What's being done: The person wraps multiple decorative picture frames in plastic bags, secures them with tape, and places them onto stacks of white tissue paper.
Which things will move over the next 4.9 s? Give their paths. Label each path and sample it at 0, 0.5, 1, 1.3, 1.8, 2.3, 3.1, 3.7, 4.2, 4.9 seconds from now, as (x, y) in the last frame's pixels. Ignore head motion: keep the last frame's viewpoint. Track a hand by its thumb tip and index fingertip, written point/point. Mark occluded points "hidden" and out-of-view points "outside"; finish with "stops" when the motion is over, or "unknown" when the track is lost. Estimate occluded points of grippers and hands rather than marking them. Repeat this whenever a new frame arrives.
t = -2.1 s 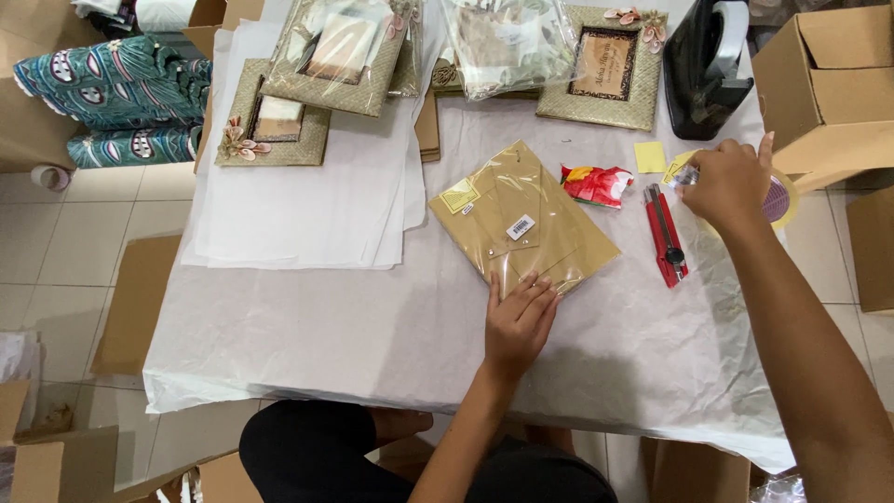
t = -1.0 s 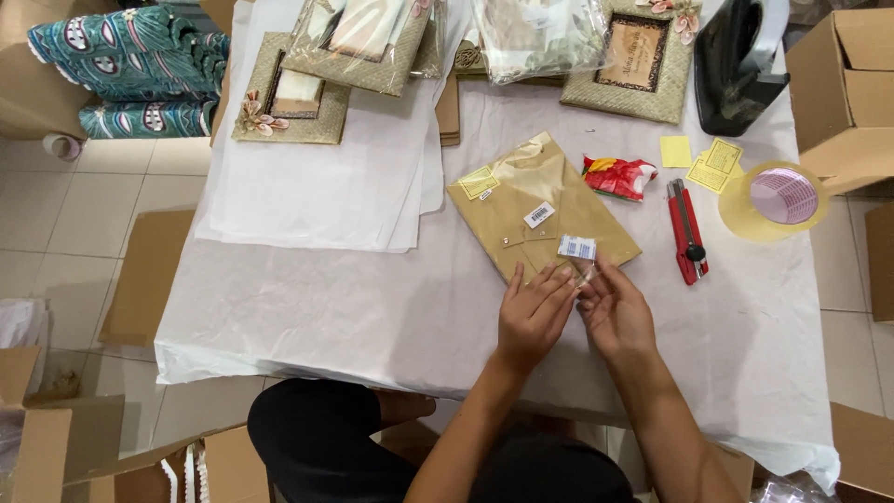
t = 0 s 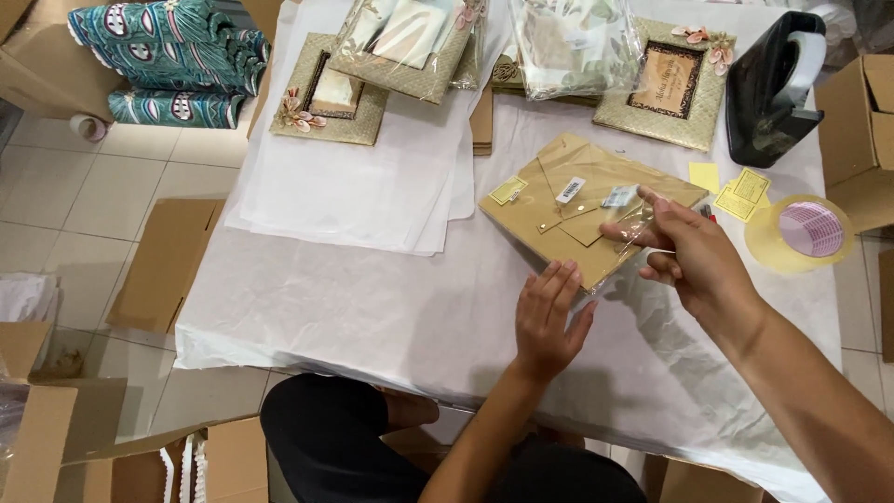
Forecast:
woven picture frame in plastic bag: (590, 207) (608, 215) (644, 218) (644, 217) (609, 221) (609, 250) (630, 267) (645, 272) (654, 268) (659, 259)
small white and blue packet: (619, 197) (577, 170) (571, 199) (570, 200) hidden hidden hidden hidden hidden hidden
left hand: (592, 301)/(579, 277) (588, 304)/(564, 276) (605, 317)/(572, 278) (607, 319)/(573, 278) (592, 266)/(597, 219) (576, 250)/(563, 203) (599, 248)/(594, 242) (634, 255)/(626, 241) (636, 257)/(631, 253) (641, 250)/(634, 246)
right hand: (658, 202)/(638, 188) (674, 176)/(647, 176) (680, 159)/(667, 178) (661, 181)/(675, 182) (666, 206)/(643, 178) (671, 208)/(670, 189) (671, 246)/(673, 234) (704, 222)/(703, 207) (800, 99)/(814, 100) (795, 123)/(800, 134)

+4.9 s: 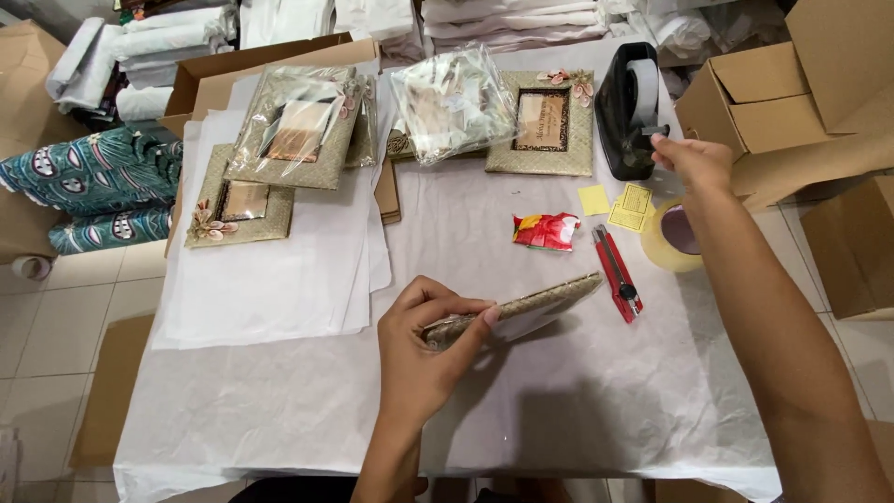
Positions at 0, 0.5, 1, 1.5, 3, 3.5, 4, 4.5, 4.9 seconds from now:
woven picture frame in plastic bag: (522, 310) (512, 330) (479, 366) (473, 383) (489, 386) (434, 325) (437, 300) (528, 131) (534, 134)
strip of clear tape: (652, 136) (657, 172) (522, 324) hidden hidden hidden hidden hidden hidden
left hand: (495, 310)/(493, 305) (497, 321)/(492, 314) (507, 340)/(502, 331) (507, 352)/(504, 345) (519, 365)/(512, 355) (389, 317)/(385, 305) (354, 309)/(368, 306) (303, 242)/(325, 238) (288, 177)/(300, 185)
right hand: (652, 137)/(660, 145) (663, 157)/(658, 161) (538, 317)/(524, 306) (563, 341)/(551, 326) (538, 362)/(539, 351) (565, 323)/(576, 286) (507, 313)/(510, 304) (529, 193)/(537, 180) (528, 166)/(543, 171)

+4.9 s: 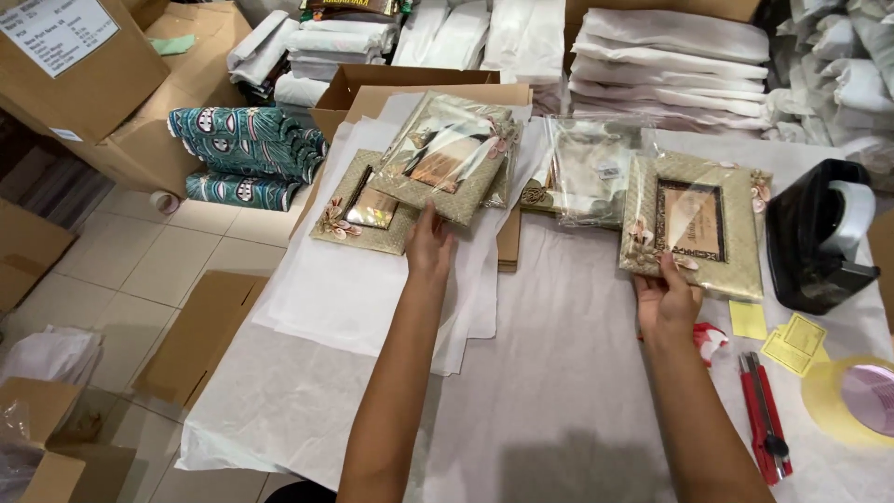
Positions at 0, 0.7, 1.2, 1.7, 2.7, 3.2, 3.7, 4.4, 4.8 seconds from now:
pair of bagged woven picture frames: (447, 158) (448, 155) (454, 155) (458, 170) (510, 263) (703, 216) (704, 217) (708, 226) (708, 226)
woven picture frame in plastic bag: hidden hidden hidden hidden (474, 150) (474, 150) (474, 150) (478, 151) (513, 122)
left hand: (431, 197)/(434, 205) (440, 169)/(439, 188) (442, 169)/(451, 172) (447, 198)/(451, 200) (522, 304)/(497, 293) (680, 285)/(622, 247) (451, 196)/(450, 200) (460, 162)/(452, 170) (498, 176)/(473, 170)
right hand: (669, 252)/(681, 260) (644, 278)/(621, 292) (633, 281)/(613, 293) (624, 281)/(606, 292) (542, 266)/(560, 245) (745, 230)/(761, 213) (750, 216)/(755, 209) (587, 395)/(575, 373) (594, 386)/(586, 360)

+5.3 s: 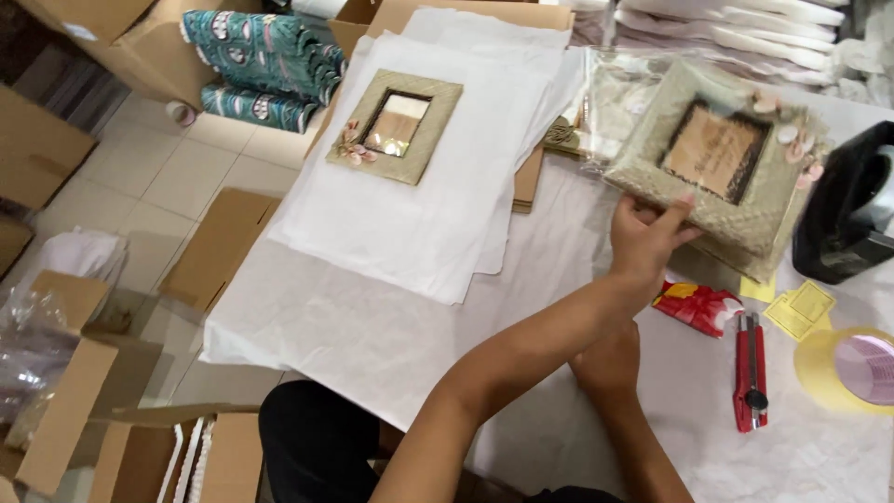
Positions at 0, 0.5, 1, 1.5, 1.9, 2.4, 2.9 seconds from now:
woven picture frame with shell flowers: (397, 124) (397, 124) (397, 124) (393, 124) (392, 123) (379, 123) (428, 271)
left hand: (688, 196)/(650, 187) (673, 212)/(665, 245) (405, 187)/(403, 190) (407, 170)/(405, 172) (402, 166)/(391, 174) (378, 195)/(368, 197) (361, 340)/(358, 318)
right hand: (588, 327)/(582, 321) (582, 319)/(580, 307) (579, 323)/(576, 299) (577, 324)/(574, 300) (578, 324)/(574, 300) (578, 323)/(575, 299) (620, 314)/(604, 287)

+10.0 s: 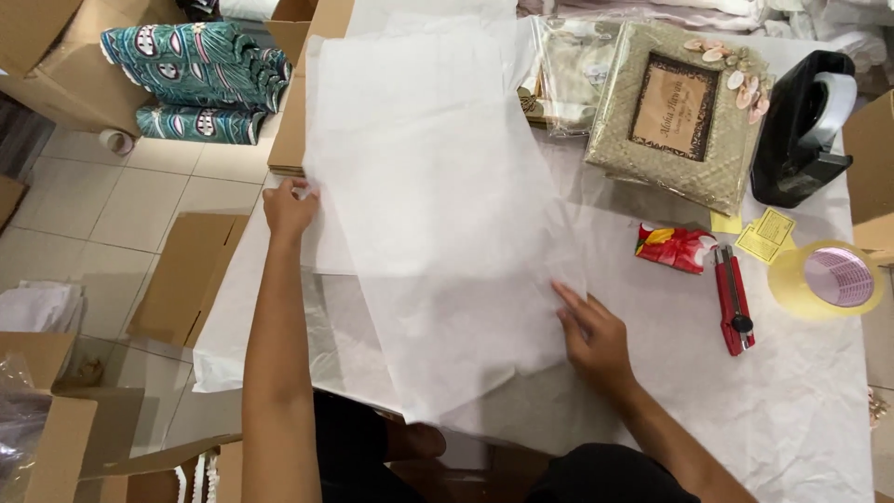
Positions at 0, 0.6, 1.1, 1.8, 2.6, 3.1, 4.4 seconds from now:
stack of white tissue paper: (433, 210) (421, 144) (463, 240) (463, 267) (474, 287) (484, 279) (474, 264)
left hand: (319, 194)/(303, 189) (336, 185)/(313, 186) (387, 305)/(374, 287) (367, 297)/(361, 291) (383, 293)/(377, 279) (392, 279)/(367, 265) (388, 272)/(344, 239)
right hand: (561, 311)/(552, 284) (498, 193)/(509, 169) (550, 316)/(553, 282) (614, 348)/(634, 306) (637, 349)/(650, 311) (611, 211)/(607, 187) (592, 169)/(579, 119)

